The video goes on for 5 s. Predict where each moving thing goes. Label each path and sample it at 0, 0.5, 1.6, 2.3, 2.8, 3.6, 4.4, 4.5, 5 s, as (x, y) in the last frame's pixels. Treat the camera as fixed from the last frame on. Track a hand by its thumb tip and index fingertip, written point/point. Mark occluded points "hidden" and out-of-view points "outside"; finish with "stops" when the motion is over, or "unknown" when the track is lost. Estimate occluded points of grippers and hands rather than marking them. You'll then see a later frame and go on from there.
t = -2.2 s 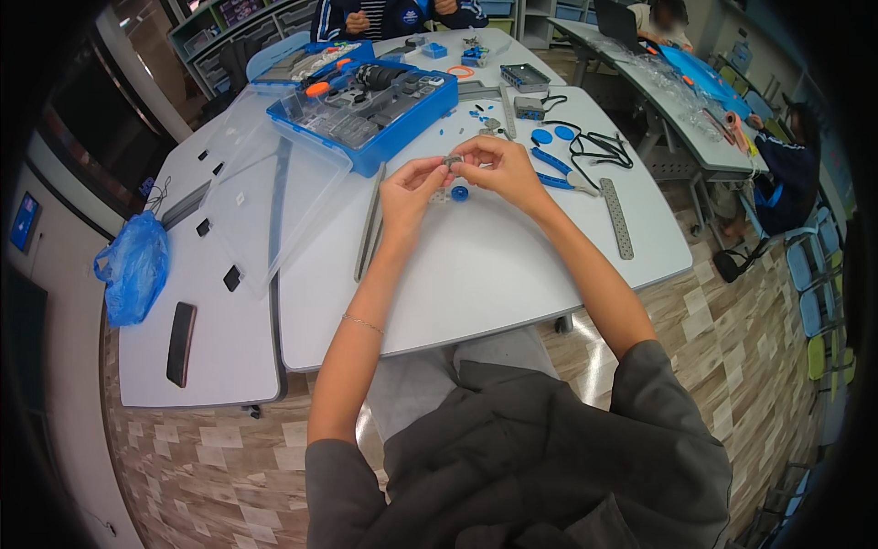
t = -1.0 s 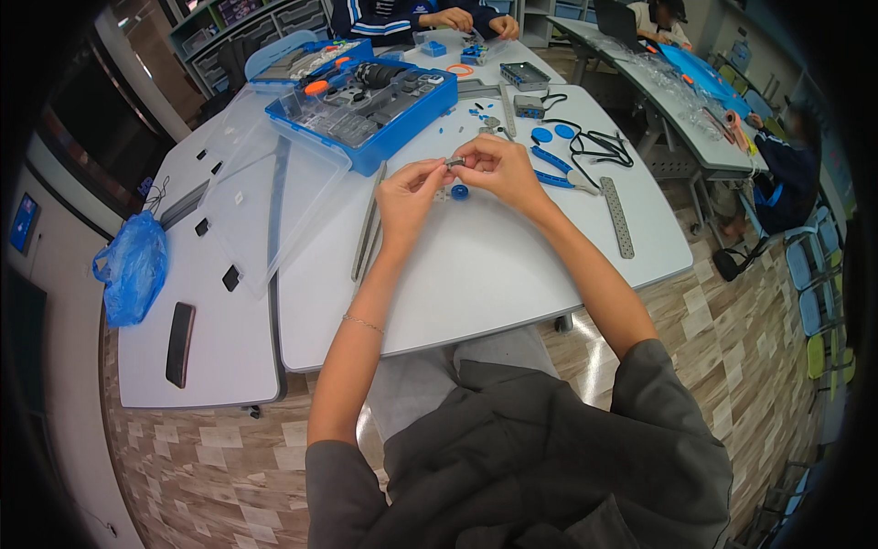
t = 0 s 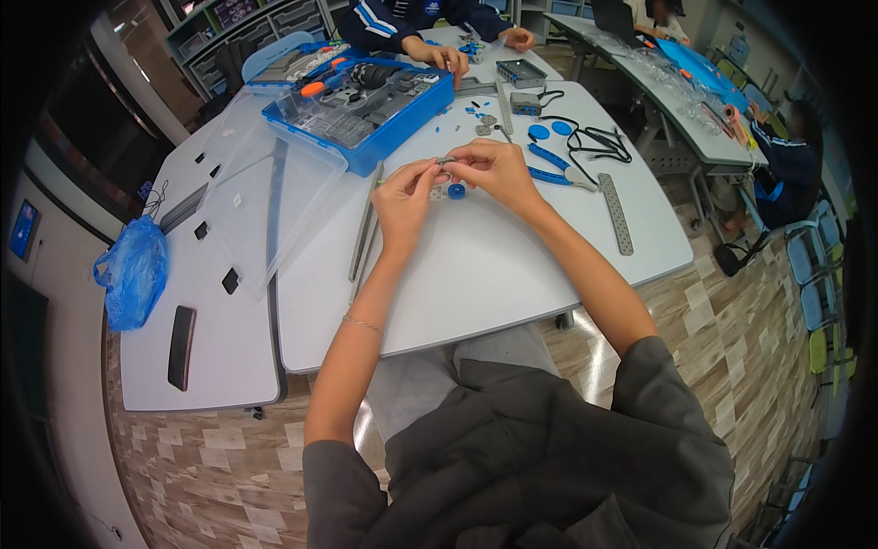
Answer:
left hand: (434, 169)/(437, 160) (435, 169)/(437, 163) (441, 166)/(440, 168) (439, 174)/(438, 171) (439, 178)/(439, 169) (437, 180)/(436, 178) (442, 175)/(445, 167) (447, 175)/(450, 168) (457, 171)/(449, 160)
right hand: (449, 169)/(450, 161) (451, 167)/(450, 161) (451, 166)/(449, 157) (451, 169)/(448, 162) (454, 172)/(447, 167) (450, 176)/(447, 177) (460, 154)/(455, 158) (458, 157)/(455, 163) (452, 157)/(455, 164)

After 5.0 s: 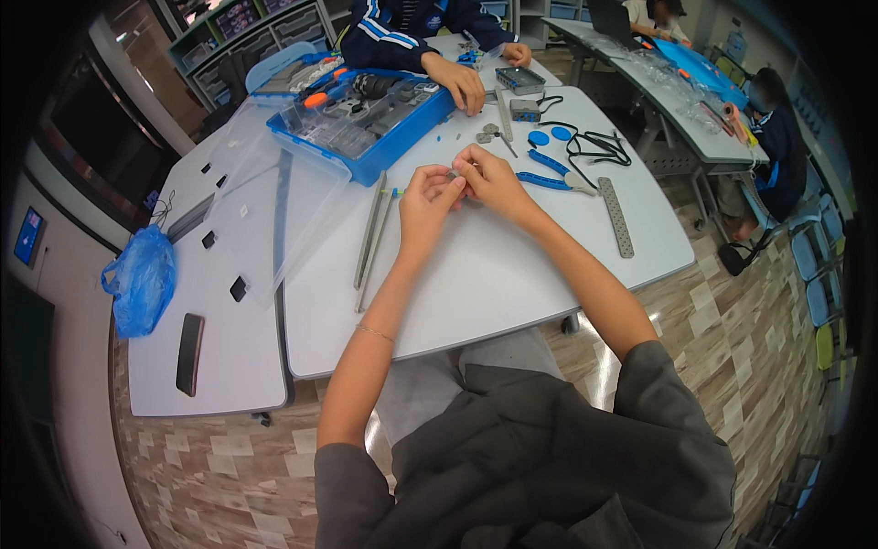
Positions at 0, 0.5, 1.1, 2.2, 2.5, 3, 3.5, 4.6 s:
blue-handled pliers: (561, 176) (561, 176) (561, 176) (489, 144) (489, 143) (512, 144) (519, 171) (474, 189)
left hand: (458, 179)/(451, 168) (446, 173)/(457, 178) (435, 170)/(453, 186) (433, 166)/(458, 179) (436, 167)/(457, 179) (446, 169)/(463, 185) (448, 170)/(465, 185) (449, 173)/(463, 178)
right hand: (453, 165)/(456, 172) (451, 165)/(459, 180) (448, 168)/(452, 187) (508, 136)/(513, 107) (515, 128)/(514, 110) (534, 121)/(514, 141) (505, 135)/(486, 147) (463, 197)/(465, 177)

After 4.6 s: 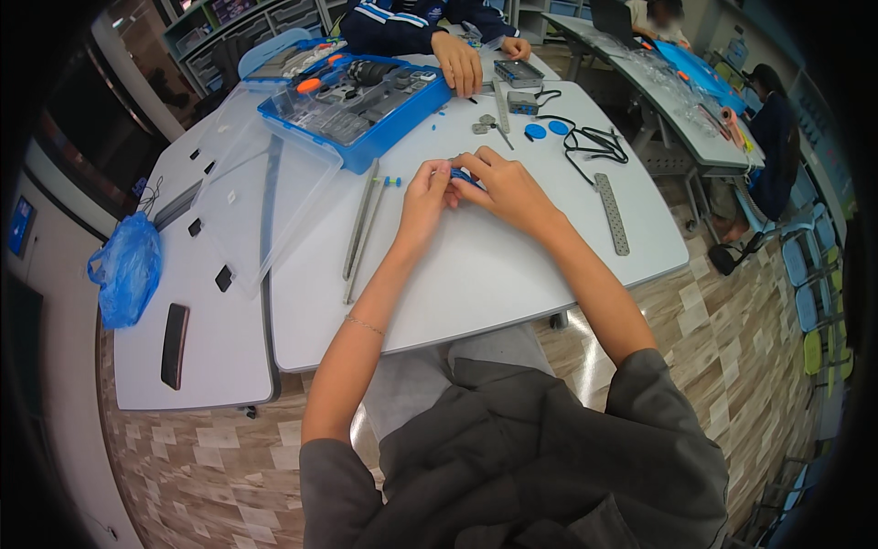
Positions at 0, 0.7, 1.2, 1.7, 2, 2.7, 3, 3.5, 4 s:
blue-handled pliers: (469, 180) (473, 173) (485, 186) (491, 195) (493, 198) (486, 191) (470, 180) (505, 164) (501, 169)
left hand: (444, 163)/(457, 168) (444, 163)/(447, 146) (438, 161)/(444, 154) (444, 166)/(447, 158) (444, 166)/(446, 157) (451, 169)/(453, 162) (451, 172)/(450, 165) (430, 170)/(431, 170) (434, 173)/(435, 173)
right hand: (458, 187)/(460, 167) (456, 187)/(458, 162) (456, 187)/(458, 166) (460, 182)/(460, 173) (462, 182)/(458, 173) (463, 186)/(465, 175) (463, 190)/(463, 171) (492, 165)/(495, 154) (495, 173)/(506, 148)

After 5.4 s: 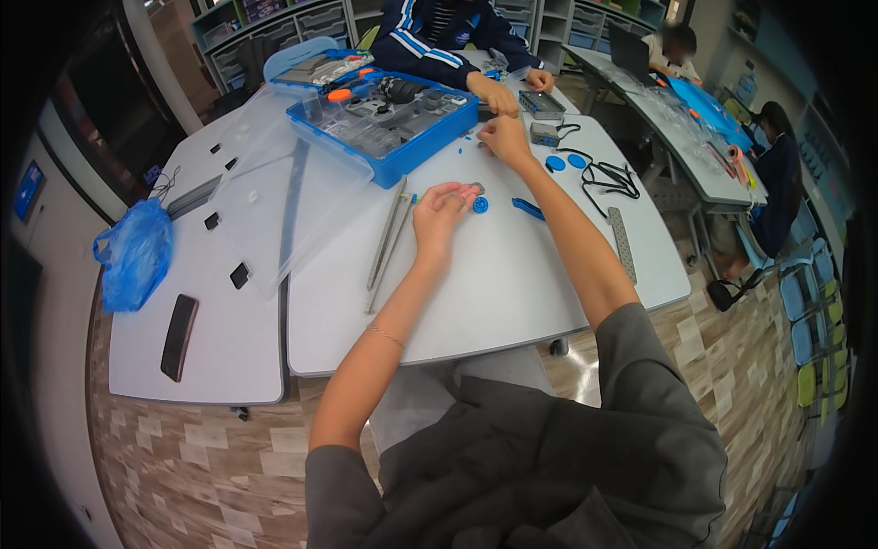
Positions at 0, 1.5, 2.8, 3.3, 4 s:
left hand: (459, 194)/(461, 185) (498, 225)/(486, 198) (489, 209)/(495, 199) (488, 203)/(501, 197) (491, 201)/(501, 196)
right hand: (480, 134)/(483, 137) (505, 225)/(499, 207) (512, 224)/(495, 205) (510, 219)/(499, 200) (509, 218)/(499, 198)

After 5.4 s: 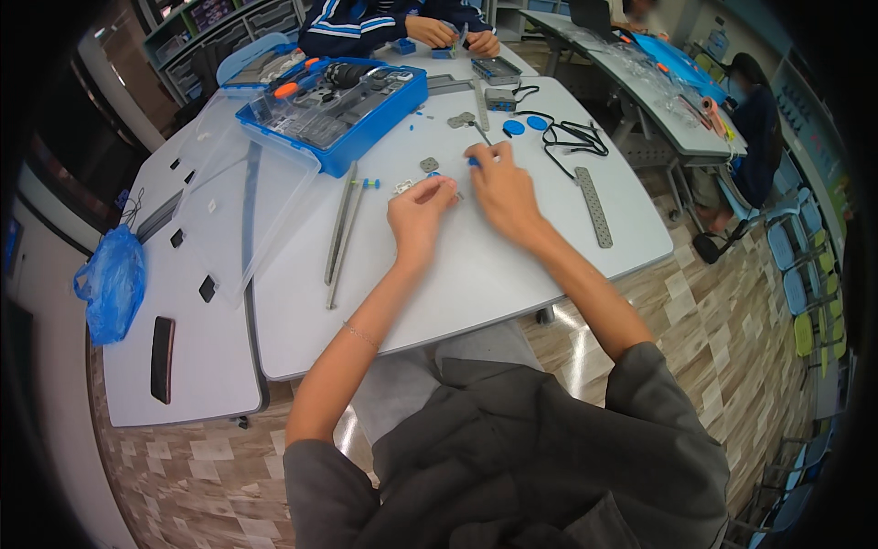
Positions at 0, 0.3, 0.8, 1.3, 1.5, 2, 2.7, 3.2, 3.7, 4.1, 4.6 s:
blue-handled pliers: (479, 163) (482, 171) (626, 221) (535, 221) (534, 228) stops
small gray connector plate: (454, 196) (451, 197) (446, 198) (444, 197) (443, 197) (444, 199) (441, 187) (442, 184) (396, 166) (412, 160) (414, 161)
right hand: (476, 175)/(472, 161) (479, 175)/(476, 159) (610, 210)/(630, 197) (512, 224)/(523, 194) (525, 291)/(532, 276) (535, 400)/(535, 391) (523, 274)/(519, 269) (436, 141)/(443, 143) (445, 171)/(431, 154) (436, 167)/(430, 156) (470, 123)/(471, 119)

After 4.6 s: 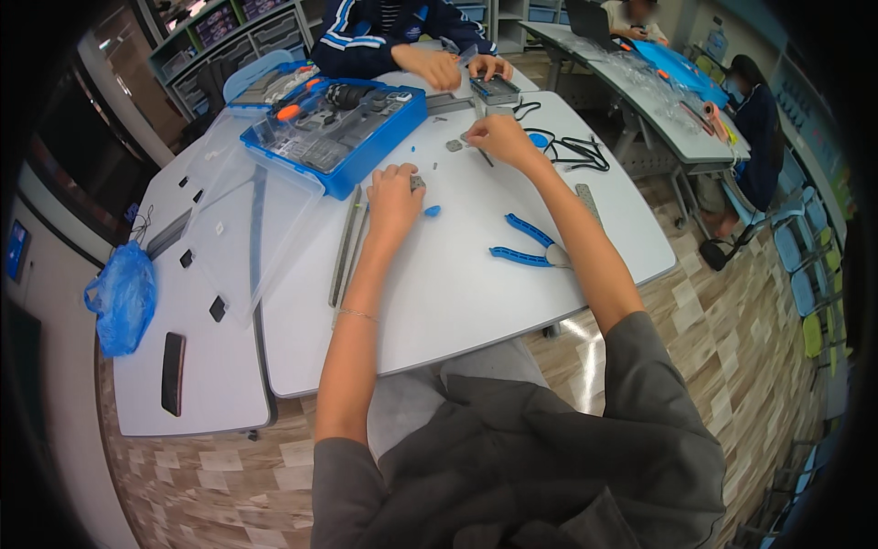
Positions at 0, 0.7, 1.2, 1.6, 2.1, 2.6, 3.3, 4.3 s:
small gray connector plate: (416, 183) (444, 172) (438, 188) (439, 192) (440, 188) (444, 191) (448, 194) (460, 197)
small gray connector plate: (454, 145) (448, 167) (440, 186) (442, 187) (443, 188) (445, 189) (450, 193) (461, 194)
long gray perforated beam: (590, 209) (590, 209) (590, 209) (590, 209) (590, 209) (590, 209) (590, 209) (577, 173)
left hand: (423, 193)/(414, 173) (437, 168)/(441, 158) (427, 182)/(436, 177) (429, 181)/(448, 185) (430, 180)/(446, 179) (452, 199)/(447, 181) (453, 204)/(453, 184) (468, 204)/(463, 188)
right hand: (471, 143)/(472, 138) (454, 157)/(449, 164) (444, 182)/(444, 186) (444, 201)/(446, 189) (446, 198)/(446, 189) (455, 183)/(454, 191) (454, 189)/(461, 203) (587, 203)/(601, 201)

